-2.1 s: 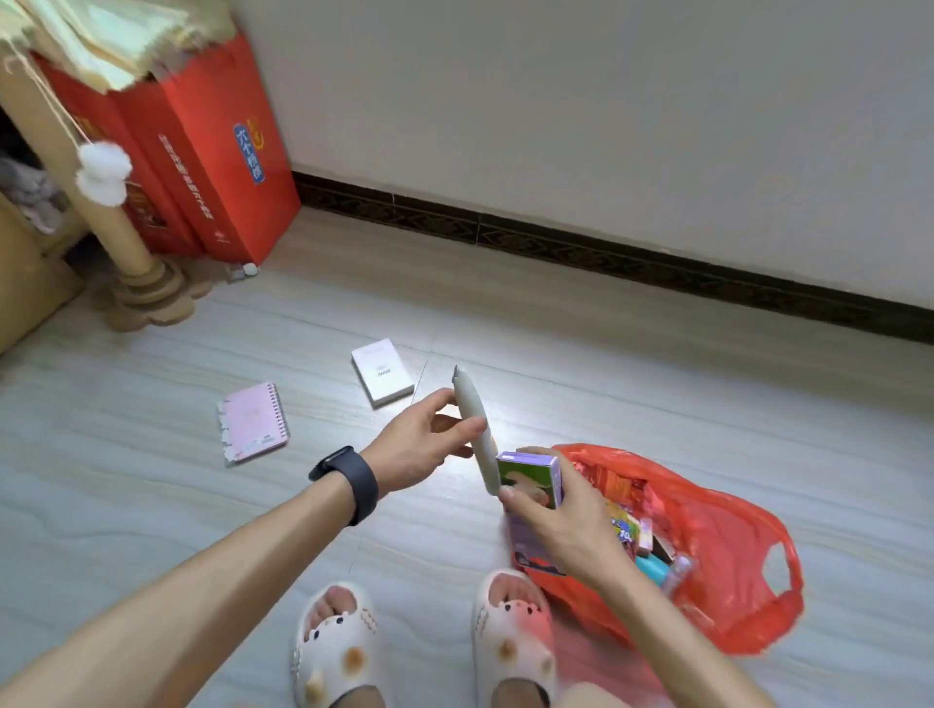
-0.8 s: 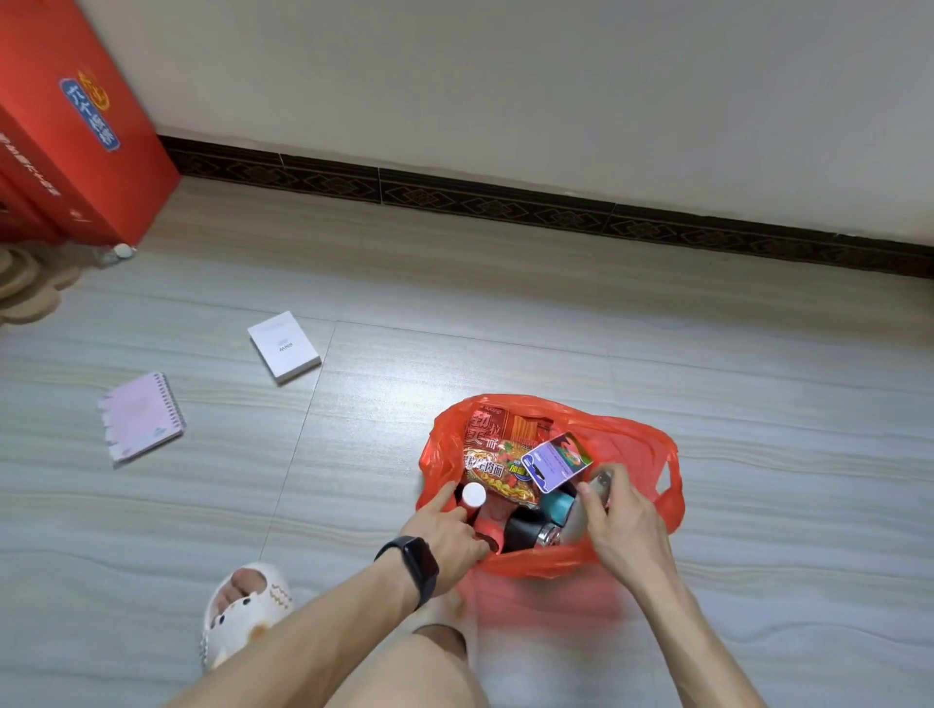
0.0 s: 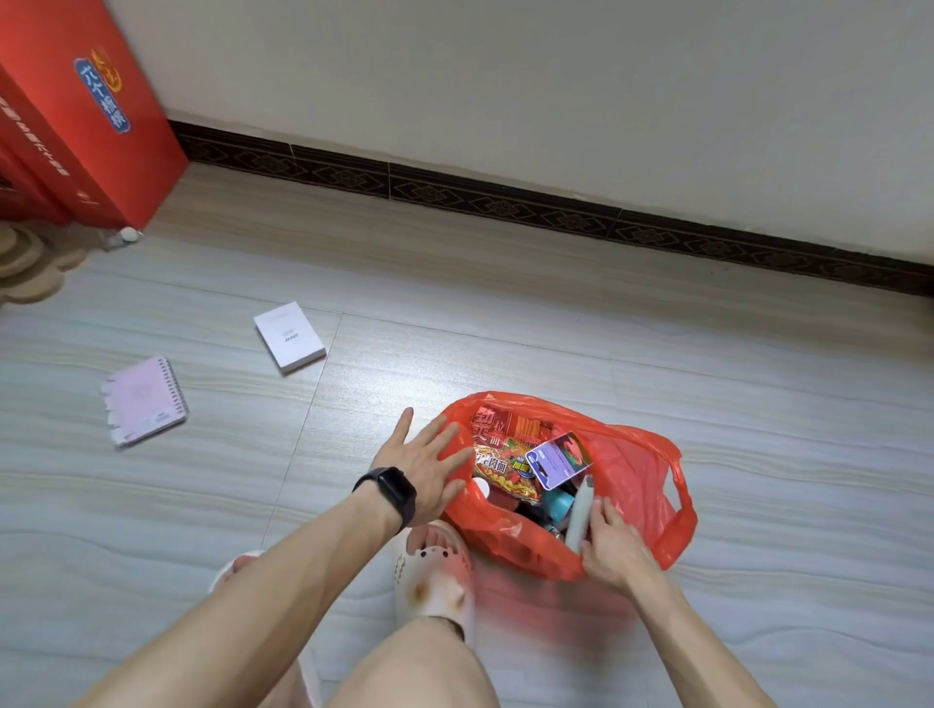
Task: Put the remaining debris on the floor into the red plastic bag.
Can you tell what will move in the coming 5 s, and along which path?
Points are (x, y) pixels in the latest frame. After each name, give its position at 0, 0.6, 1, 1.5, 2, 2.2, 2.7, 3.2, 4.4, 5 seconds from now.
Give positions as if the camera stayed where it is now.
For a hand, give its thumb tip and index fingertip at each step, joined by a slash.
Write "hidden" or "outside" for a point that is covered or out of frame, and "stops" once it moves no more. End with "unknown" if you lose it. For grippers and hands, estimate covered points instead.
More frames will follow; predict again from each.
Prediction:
flat white box: (289, 336) (289, 336) (289, 336) (285, 336) (311, 419) (306, 419) (276, 461) (273, 474) (494, 452) (543, 450)
pink spiral notebook: (143, 400) (143, 400) (143, 400) (143, 400) (154, 399) (196, 436) (208, 464) (219, 488) (383, 393) (628, 482)
left hand: (465, 476)/(473, 439) (279, 374)/(290, 335) (202, 474)/(197, 446) (221, 487)/(201, 456) (193, 403)/(158, 382) (221, 454)/(199, 419) (221, 496)/(218, 443) (226, 525)/(228, 465) (372, 438)/(398, 369) (551, 511)/(557, 427)
right hand: (586, 537)/(601, 498) (374, 391)/(365, 350) (320, 460)/(306, 435) (259, 393)/(280, 348) (298, 496)/(321, 449) (299, 461)/(319, 434) (315, 429)/(321, 388) (303, 464)/(254, 445) (500, 490)/(513, 446) (649, 484)/(665, 469)

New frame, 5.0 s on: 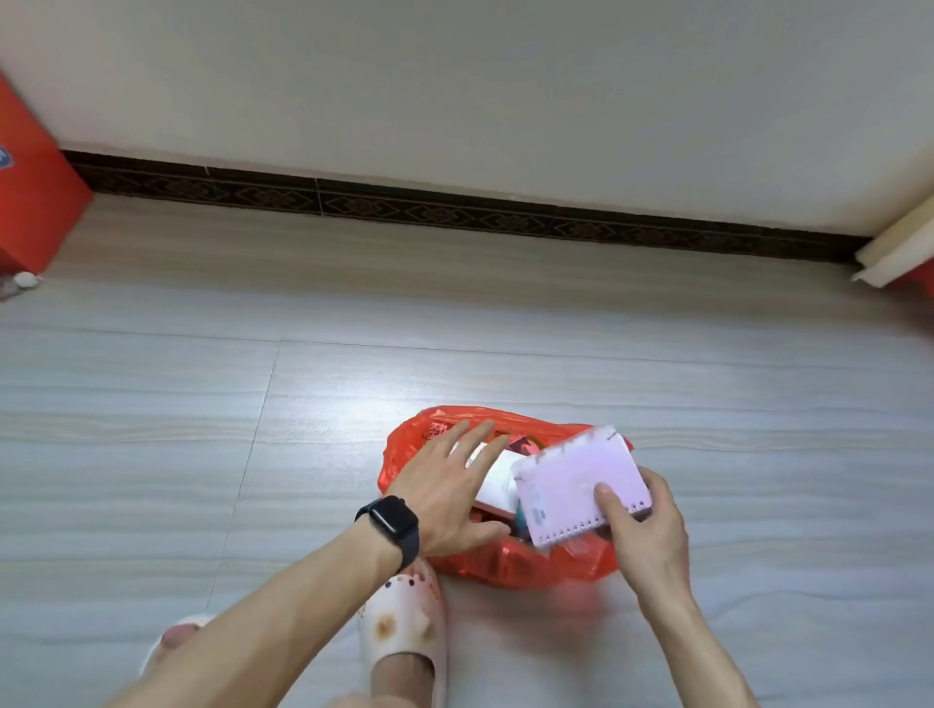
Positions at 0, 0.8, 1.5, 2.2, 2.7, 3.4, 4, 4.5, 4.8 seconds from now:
red plastic bag: (511, 504) (511, 504) (511, 504) (511, 504) (511, 504) (511, 504) (511, 504) (530, 514) (527, 507)
pink spiral notebook: (581, 486) (548, 511) hidden hidden hidden hidden (559, 519) stops
small clear bottle with white cap: (17, 283) (17, 283) (17, 283) (17, 283) (35, 284) (113, 405) (169, 349) (540, 473) (509, 477)
left hand: (507, 528)/(506, 439) (424, 482)/(436, 439) (93, 455)/(89, 425) (56, 316)/(33, 288) (35, 290)/(27, 278) (123, 418)/(111, 402) (193, 367)/(186, 334) (434, 447)/(419, 391) (394, 464)/(391, 417)
right hand: (600, 486)/(615, 469) (528, 515)/(521, 474) (217, 433)/(211, 402) (142, 361)/(146, 334) (148, 363)/(150, 335) (167, 376)/(152, 353) (188, 338)/(199, 350) (536, 471)/(542, 475) (501, 494)/(502, 476)

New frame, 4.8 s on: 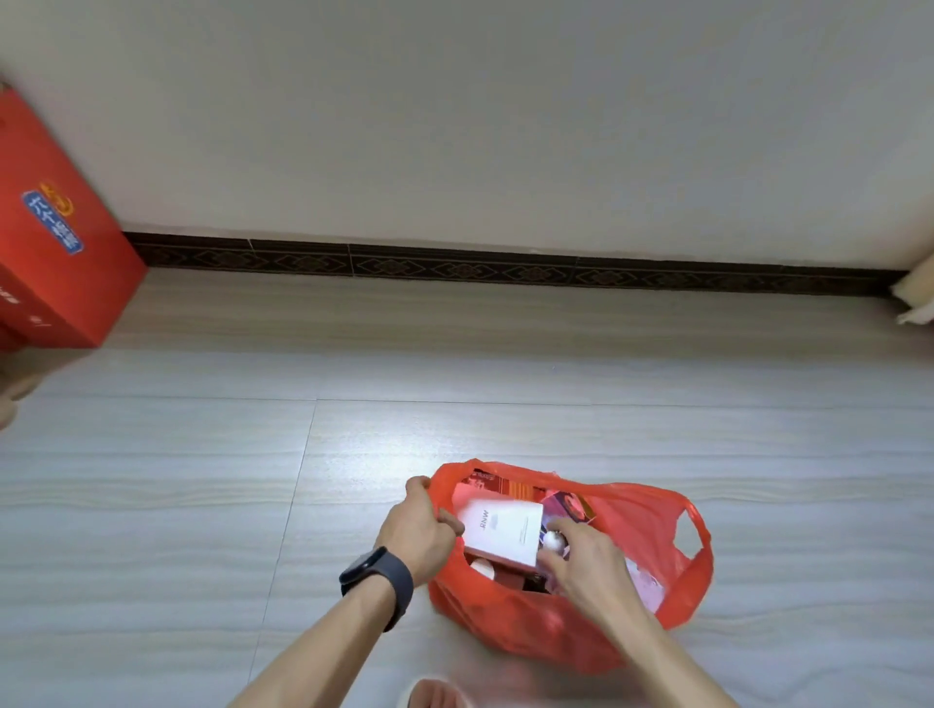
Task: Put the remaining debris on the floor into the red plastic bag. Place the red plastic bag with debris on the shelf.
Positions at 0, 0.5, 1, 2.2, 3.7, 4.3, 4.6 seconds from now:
red plastic bag: (566, 566) (550, 567) (465, 500) (312, 545) (241, 609) outside hidden
small clear bottle with white cap: (553, 543) (541, 570) hidden hidden hidden hidden hidden
left hand: (436, 532)/(430, 481) (434, 511)/(431, 524) (360, 432)/(358, 438) (136, 610)/(36, 544) outside unknown
right hand: (544, 560)/(544, 540) (652, 533)/(716, 508) (545, 387)/(523, 417) (268, 569)/(342, 452) outside unknown

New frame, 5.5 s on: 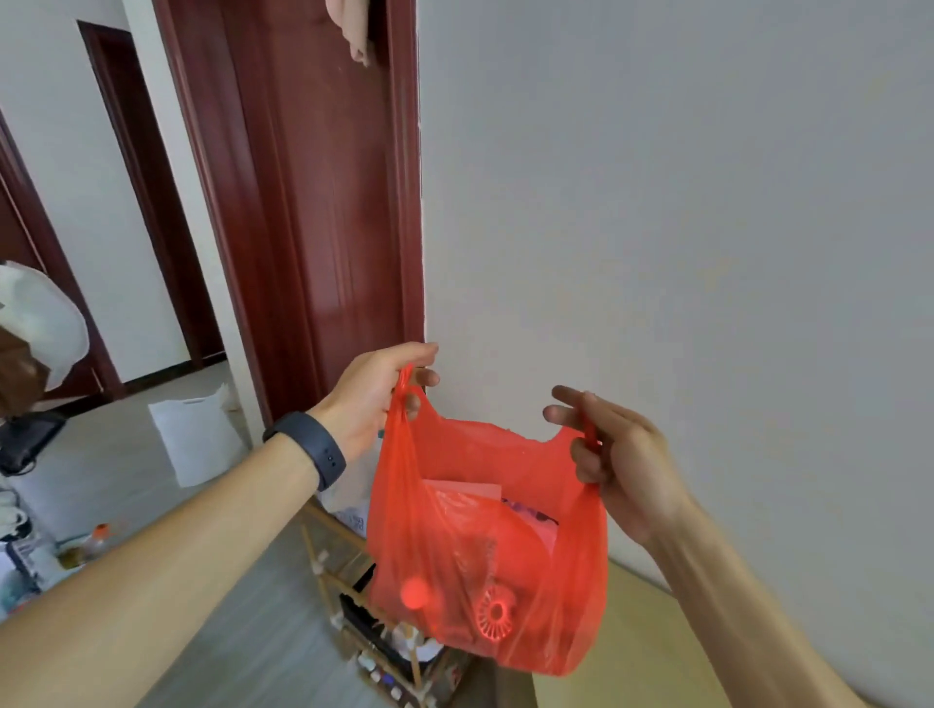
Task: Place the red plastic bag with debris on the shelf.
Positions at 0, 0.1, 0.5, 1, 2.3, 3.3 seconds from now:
red plastic bag: (489, 540) (459, 479) (395, 348) (394, 328) (417, 405) (412, 415)
left hand: (436, 346)/(439, 360) (418, 311)/(423, 324) (380, 210)/(387, 220) (374, 237)/(383, 253) (415, 409)/(417, 423) (415, 404)/(425, 402)
right hand: (582, 401)/(554, 398) (550, 355)/(527, 354) (482, 239)/(475, 243) (458, 260)/(453, 267) (458, 381)/(452, 387) (423, 407)/(438, 397)

